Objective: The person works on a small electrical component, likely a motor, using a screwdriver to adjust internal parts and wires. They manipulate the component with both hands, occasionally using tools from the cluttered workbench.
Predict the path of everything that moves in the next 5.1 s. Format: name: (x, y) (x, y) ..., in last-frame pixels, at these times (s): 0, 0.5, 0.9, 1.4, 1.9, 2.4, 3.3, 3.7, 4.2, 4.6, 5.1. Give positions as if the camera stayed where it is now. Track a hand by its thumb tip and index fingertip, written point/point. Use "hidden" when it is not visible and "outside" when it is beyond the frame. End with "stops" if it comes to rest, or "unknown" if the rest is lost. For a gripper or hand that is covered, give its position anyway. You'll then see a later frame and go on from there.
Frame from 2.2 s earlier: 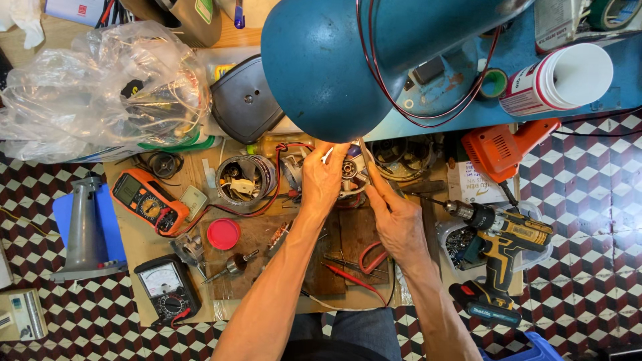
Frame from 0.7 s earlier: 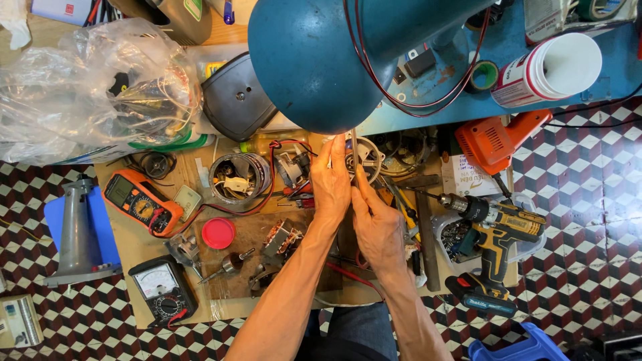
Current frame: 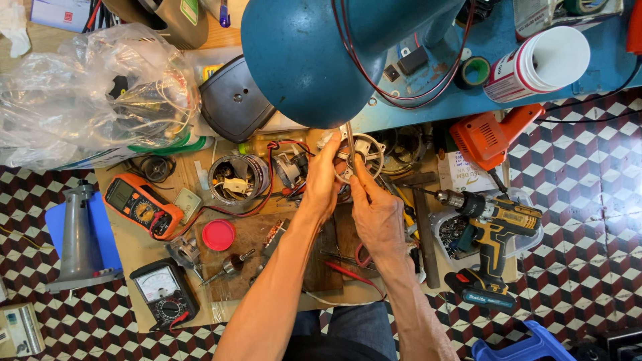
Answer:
round metal motor housing: (358, 158) (359, 160) (360, 161) (363, 159) (365, 160) (367, 165) (368, 162) (366, 163) (357, 163) (356, 165) (348, 171)
thin metal file tool: (351, 146) (350, 146) (349, 150) (351, 145) (344, 150) (353, 162) (355, 157) (360, 155) (356, 149) (363, 148) (364, 155)
left hand: (335, 137)/(353, 136) (335, 129)/(371, 130) (331, 130)/(365, 134) (327, 131)/(359, 125) (327, 137)/(367, 136) (335, 140)/(370, 141) (339, 139)/(368, 138) (341, 134)/(366, 136) (334, 129)/(365, 138) (337, 134)/(360, 142) (333, 140)/(348, 144)
right hand: (354, 182)/(360, 158) (351, 187)/(357, 163) (349, 188)/(356, 163) (344, 182)/(352, 159) (341, 182)/(351, 157) (347, 190)/(359, 167) (354, 189)/(364, 164) (366, 191)/(370, 166) (369, 187)/(368, 158) (375, 183)/(372, 155) (373, 174)/(372, 141)

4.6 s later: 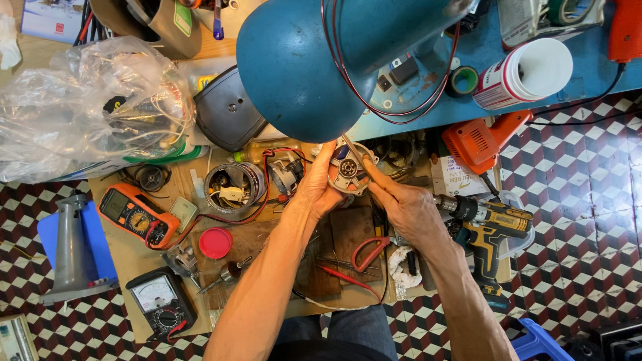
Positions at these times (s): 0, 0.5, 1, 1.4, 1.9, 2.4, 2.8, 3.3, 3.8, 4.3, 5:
round metal motor housing: (349, 168) (341, 175) (317, 145) (319, 147) (317, 150) (321, 154) (322, 154) (320, 149) (308, 150) (304, 142) hidden
thin metal file tool: (355, 152) (356, 159) (373, 154) (369, 159) (347, 151) (347, 153) (352, 152) stops
left hand: (330, 138)/(352, 146) (326, 145)/(340, 149) (306, 108)/(312, 107) (306, 113)/(296, 114) (299, 125)/(300, 125) (299, 127)/(302, 127) (303, 127)/(302, 128) (303, 127)/(301, 125) (306, 127)/(307, 128) (307, 121)/(300, 117) (307, 122)/(305, 120)
right hand: (367, 187)/(364, 159) (365, 179)/(363, 146) (377, 186)/(380, 168) (377, 176)/(378, 166) (351, 161)/(342, 160) (353, 162)/(345, 154) (357, 160)/(348, 153) (354, 164)/(342, 168) stops

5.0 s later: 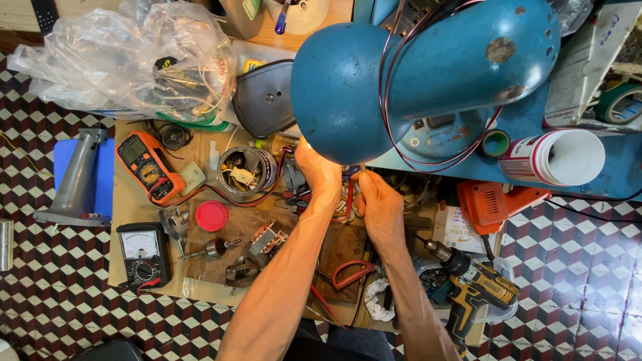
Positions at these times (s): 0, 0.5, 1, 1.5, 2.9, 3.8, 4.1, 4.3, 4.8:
thin metal file tool: (363, 169) (362, 170) (361, 171) (361, 164) (363, 172) (363, 174) (363, 178) (366, 183) (361, 174)
right hand: (363, 183)/(350, 185) (363, 182)/(350, 183) (363, 182)/(353, 183) (359, 183)/(348, 183) (367, 187)/(356, 189) (367, 189)/(359, 192) (368, 188)/(360, 191) stops

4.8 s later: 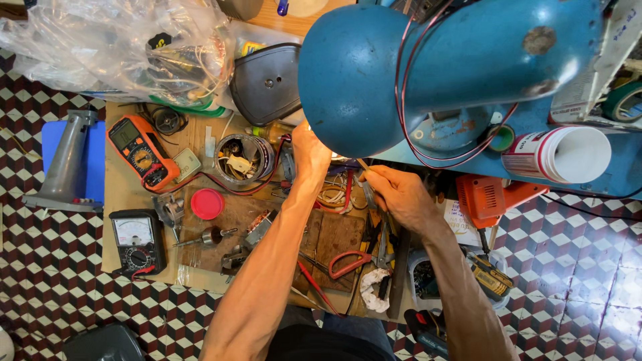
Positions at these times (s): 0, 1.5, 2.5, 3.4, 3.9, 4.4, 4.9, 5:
thin metal file tool: (363, 165) (365, 162) (360, 163) (358, 164) (359, 158) (374, 154) (376, 156) (365, 164)
left hand: (332, 115)/(337, 120) (333, 114)/(336, 122) (331, 112)/(336, 122) (325, 116)/(329, 122) (313, 113)/(320, 116) (313, 138)/(309, 145) (337, 138)/(330, 135) (336, 133)/(330, 133)
right hand: (373, 180)/(364, 187) (372, 170)/(364, 174) (370, 176)/(360, 186) (359, 182)/(348, 185) (360, 174)/(348, 175) (362, 163)/(356, 167) (368, 168)/(368, 167) (363, 180)/(365, 177)

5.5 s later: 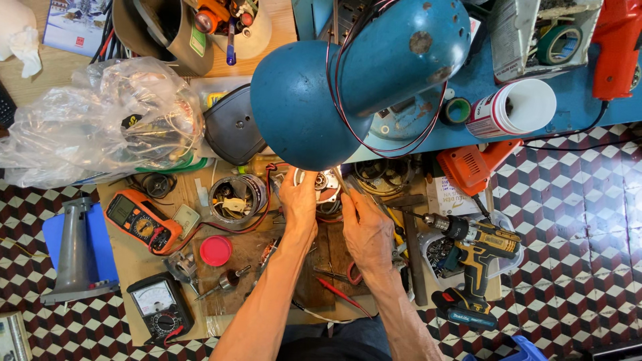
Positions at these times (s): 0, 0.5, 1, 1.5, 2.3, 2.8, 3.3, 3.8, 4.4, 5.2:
round metal motor housing: (320, 182) (322, 181) (321, 184) (323, 184) (322, 181) (321, 181) (323, 180) (321, 181) (319, 182) (334, 202)
thin metal file tool: (340, 180) (342, 179) (343, 182) (342, 177) (341, 175) (339, 176) (335, 174) (335, 176) (339, 174) (388, 185)
left hand: (317, 158)/(315, 153) (314, 161)/(310, 155) (313, 160)/(308, 156) (312, 166)/(309, 167) (311, 160)/(307, 160) (309, 160)/(310, 164) (311, 160)/(308, 160) (308, 162)/(308, 161) (308, 163)/(309, 166) (325, 175)/(329, 184)
right hand: (347, 198)/(350, 190) (346, 198)/(349, 190) (348, 197)/(350, 183) (340, 194)/(358, 170) (343, 188)/(365, 162) (340, 193)/(370, 171) (336, 192)/(368, 173) (336, 194)/(369, 174) (342, 188)/(374, 163) (384, 213)/(404, 193)

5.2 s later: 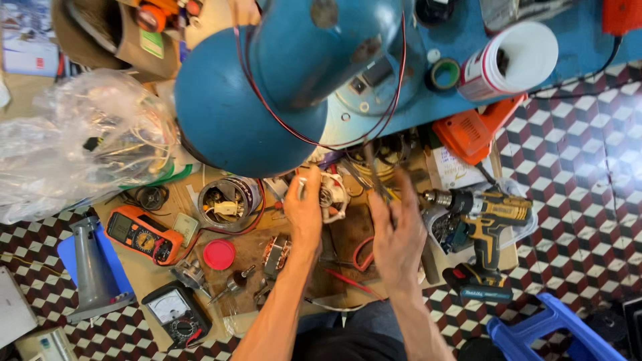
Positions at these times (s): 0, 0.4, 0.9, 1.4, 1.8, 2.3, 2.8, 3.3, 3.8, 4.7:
round metal motor housing: (324, 197) (319, 190) (312, 171) (309, 172) (310, 171) (304, 180) (306, 172) (304, 172) (305, 175) (309, 175)
thin metal file tool: (374, 172) (384, 189) (346, 168) (334, 173) (327, 168) (360, 134) (326, 170) (325, 170) (325, 171) (324, 163)
left hand: (310, 171)/(317, 179) (306, 165)/(314, 166) (306, 149)/(311, 148) (305, 146)/(304, 139) (300, 149)/(297, 141) (295, 163)/(299, 161) (300, 151)/(292, 148) (296, 152)/(290, 147) (298, 153)/(290, 149) (302, 153)/(300, 148)
right hand: (373, 202)/(393, 179) (393, 219)/(393, 211) (360, 196)/(358, 192) (346, 191)/(349, 187) (339, 183)/(351, 181) (371, 173)/(382, 174) (339, 189)/(341, 186) (338, 191)/(339, 188) (334, 186)/(342, 186) (331, 178)/(345, 182)

